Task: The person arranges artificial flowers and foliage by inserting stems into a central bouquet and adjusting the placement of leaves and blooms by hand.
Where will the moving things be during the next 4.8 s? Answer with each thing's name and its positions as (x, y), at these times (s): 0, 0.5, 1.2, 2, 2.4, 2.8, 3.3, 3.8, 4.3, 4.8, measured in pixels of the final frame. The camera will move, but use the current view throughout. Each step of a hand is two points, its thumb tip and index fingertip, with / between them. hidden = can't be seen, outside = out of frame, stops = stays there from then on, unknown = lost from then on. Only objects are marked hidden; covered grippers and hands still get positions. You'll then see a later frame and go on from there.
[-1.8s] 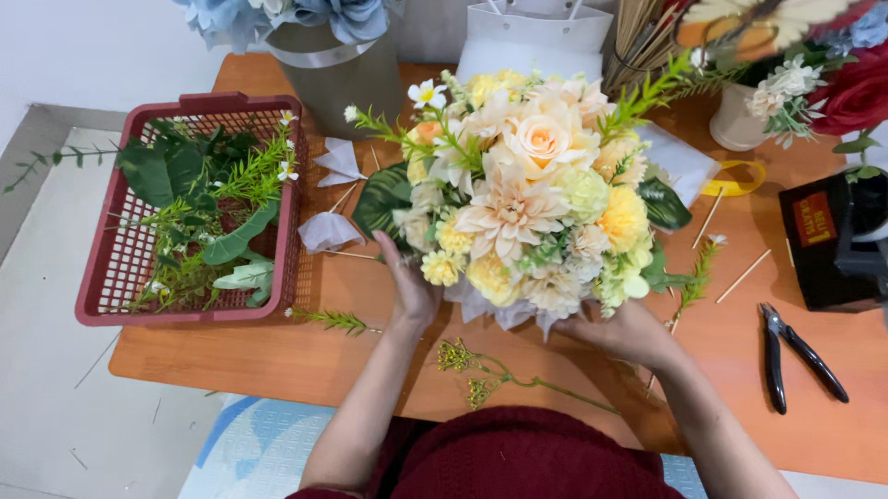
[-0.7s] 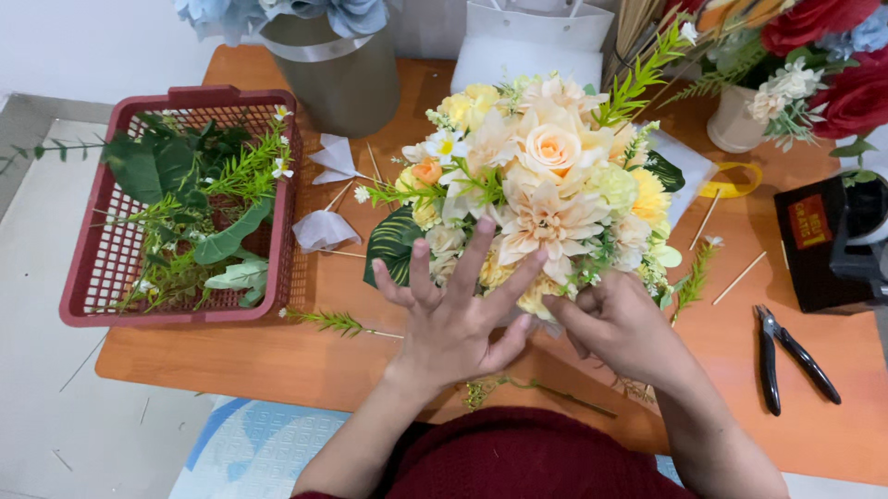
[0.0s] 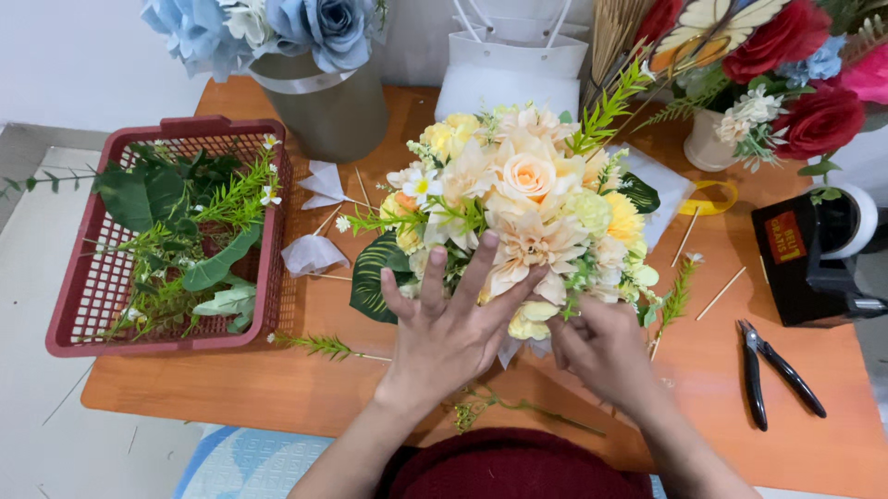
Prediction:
left hand: (514, 298)/(543, 263) (541, 350)/(537, 285) (544, 409)/(493, 323) (530, 395)/(510, 301) (521, 384)/(510, 295) (510, 392)/(501, 303) (492, 380)/(504, 305) (494, 426)/(509, 352) (424, 396)/(374, 349) (294, 230)/(341, 205)
right hand: (553, 318)/(569, 344) (552, 335)/(576, 298) (571, 373)/(574, 360) (527, 372)/(550, 330) (523, 358)/(522, 313) (502, 358)/(502, 299) (508, 357)/(522, 296) (523, 364)/(520, 297) (522, 437)/(497, 389) (565, 344)/(586, 345)

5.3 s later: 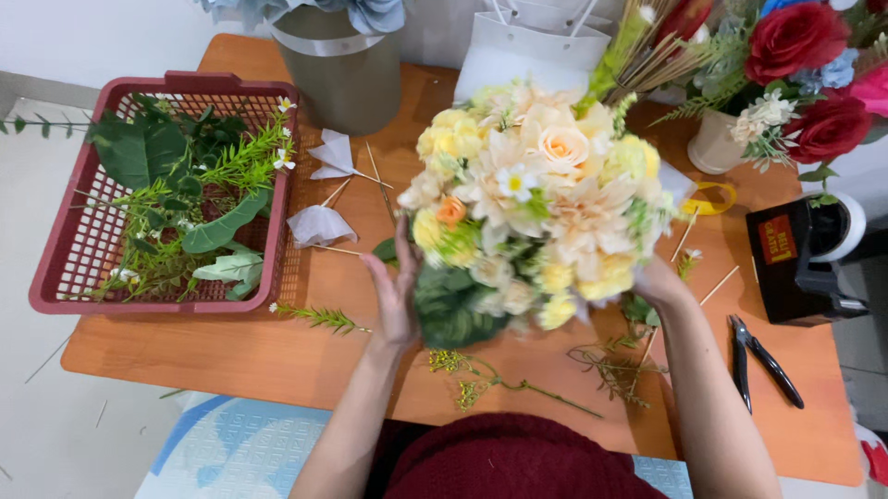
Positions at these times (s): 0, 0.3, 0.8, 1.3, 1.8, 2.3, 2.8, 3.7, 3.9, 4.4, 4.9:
left hand: (363, 246)/(404, 199) (356, 278)/(388, 214) (360, 293)/(394, 261) (396, 278)/(426, 252) (347, 227)/(404, 216) (333, 246)/(382, 226) (334, 252)/(369, 219) (454, 357)/(429, 299) (533, 402)/(534, 352) (631, 368)/(613, 275) (630, 370)/(625, 274)
right hand: (573, 256)/(580, 259) (631, 260)/(631, 266) (564, 295)/(528, 264) (749, 185)/(680, 173) (694, 244)/(633, 213) (654, 276)/(668, 245) (646, 279)/(637, 278) (627, 265)/(609, 256) (645, 264)/(625, 256) (632, 257)/(619, 247) (619, 267)/(602, 263)

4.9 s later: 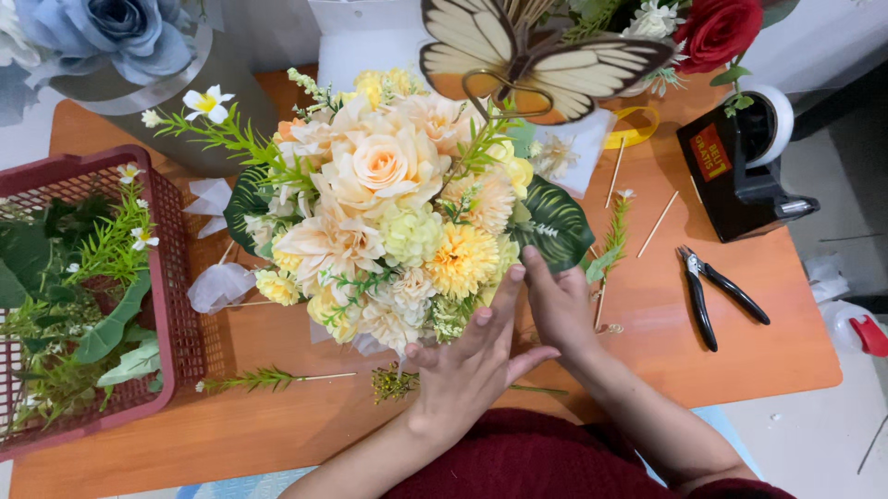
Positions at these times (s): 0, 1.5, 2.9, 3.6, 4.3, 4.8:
peach and yellow flower bouquet: (395, 215) (392, 225) (411, 229) (399, 237) (399, 240) (383, 219)
left hand: (563, 357)/(520, 267) (248, 307)/(287, 249) (374, 376)/(313, 367) (476, 351)/(417, 343) (299, 363)/(296, 323) (205, 328)/(226, 264)
right hand: (529, 247)/(514, 245) (528, 272)/(516, 279) (537, 264)/(552, 229) (507, 311)/(522, 281) (612, 256)/(523, 251) (531, 290)/(501, 274)

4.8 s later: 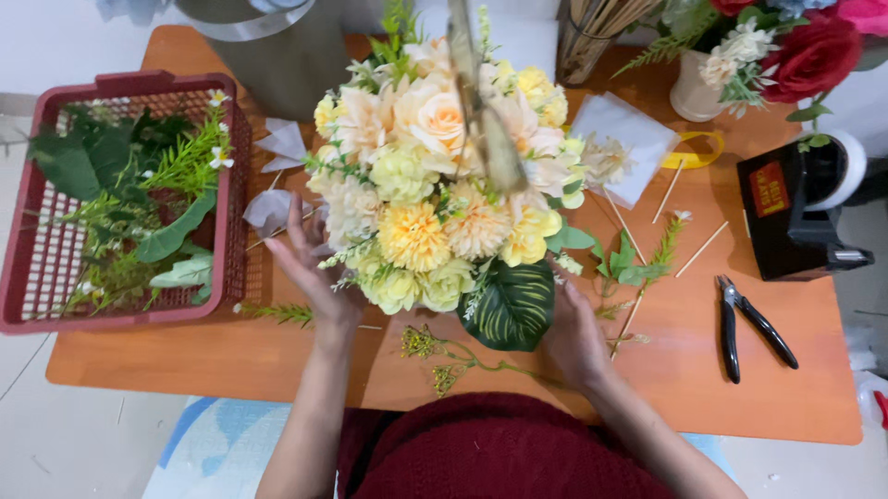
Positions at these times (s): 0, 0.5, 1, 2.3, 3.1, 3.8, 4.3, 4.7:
peach and yellow flower bouquet: (441, 187) (452, 182) (500, 190) (492, 193) (487, 189) (485, 188) (484, 196) (486, 197)
left hand: (268, 246)/(293, 196) (299, 219)/(327, 195) (350, 281)/(377, 246) (309, 237)/(339, 227) (342, 235)/(365, 223) (360, 217)/(356, 207) (362, 202)/(358, 189) (366, 205)/(362, 191)
right hand: (567, 283)/(538, 265) (505, 309)/(523, 280) (550, 278)/(542, 269) (641, 211)/(640, 232) (601, 198)/(593, 215) (593, 217)/(588, 205) (597, 231)/(593, 223) (595, 237)/(592, 230)

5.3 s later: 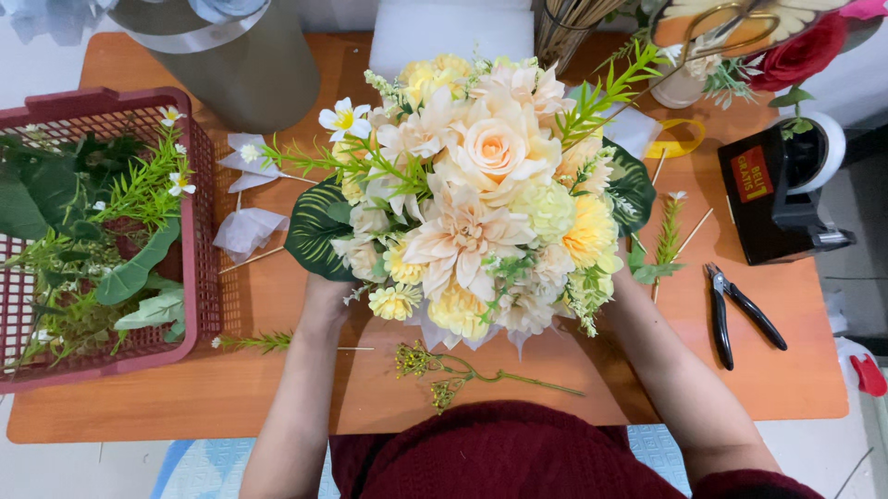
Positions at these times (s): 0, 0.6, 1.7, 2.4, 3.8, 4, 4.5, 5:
left hand: (364, 225)/(355, 207) (483, 370)/(446, 342) (511, 287)/(516, 279) (506, 256)/(521, 217) (564, 322)/(549, 263) (518, 298)/(515, 244) (485, 319)/(464, 279) (509, 291)/(508, 266)
right hand: (585, 232)/(580, 223) (637, 305)/(638, 280) (568, 255)/(572, 260) (519, 269)/(530, 238) (542, 239)/(546, 249) (534, 252)/(551, 242) (517, 276)/(536, 221) (559, 250)/(543, 256)

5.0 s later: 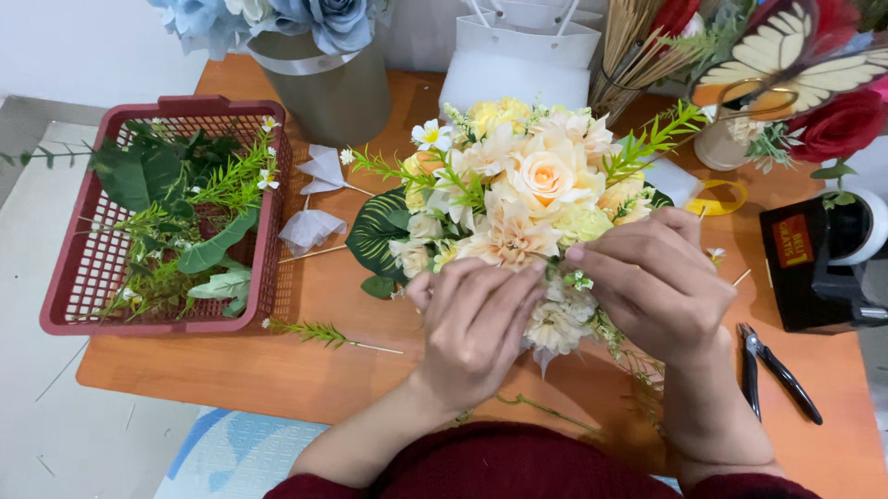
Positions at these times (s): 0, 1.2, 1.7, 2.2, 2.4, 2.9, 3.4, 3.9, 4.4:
green sprig with white flower on a stick: (713, 256) (713, 256) (713, 256) (708, 300) (709, 297) outside outside (801, 201) (763, 215)
left hand: (539, 285)/(541, 262) (549, 295)/(550, 268) (501, 441)/(484, 356) (344, 388)/(344, 326) (336, 371)/(355, 315) (363, 334)/(374, 309) (367, 322)/(373, 302) (372, 318)/(368, 302) (374, 313)/(372, 299)
right hand: (588, 254)/(573, 258) (568, 265)/(569, 264) (801, 292)/(813, 275) (687, 345)/(700, 363) (703, 348)/(701, 361) (880, 273)/outside (784, 198)/(785, 202) (659, 220)/(678, 218) (643, 234)/(645, 231)

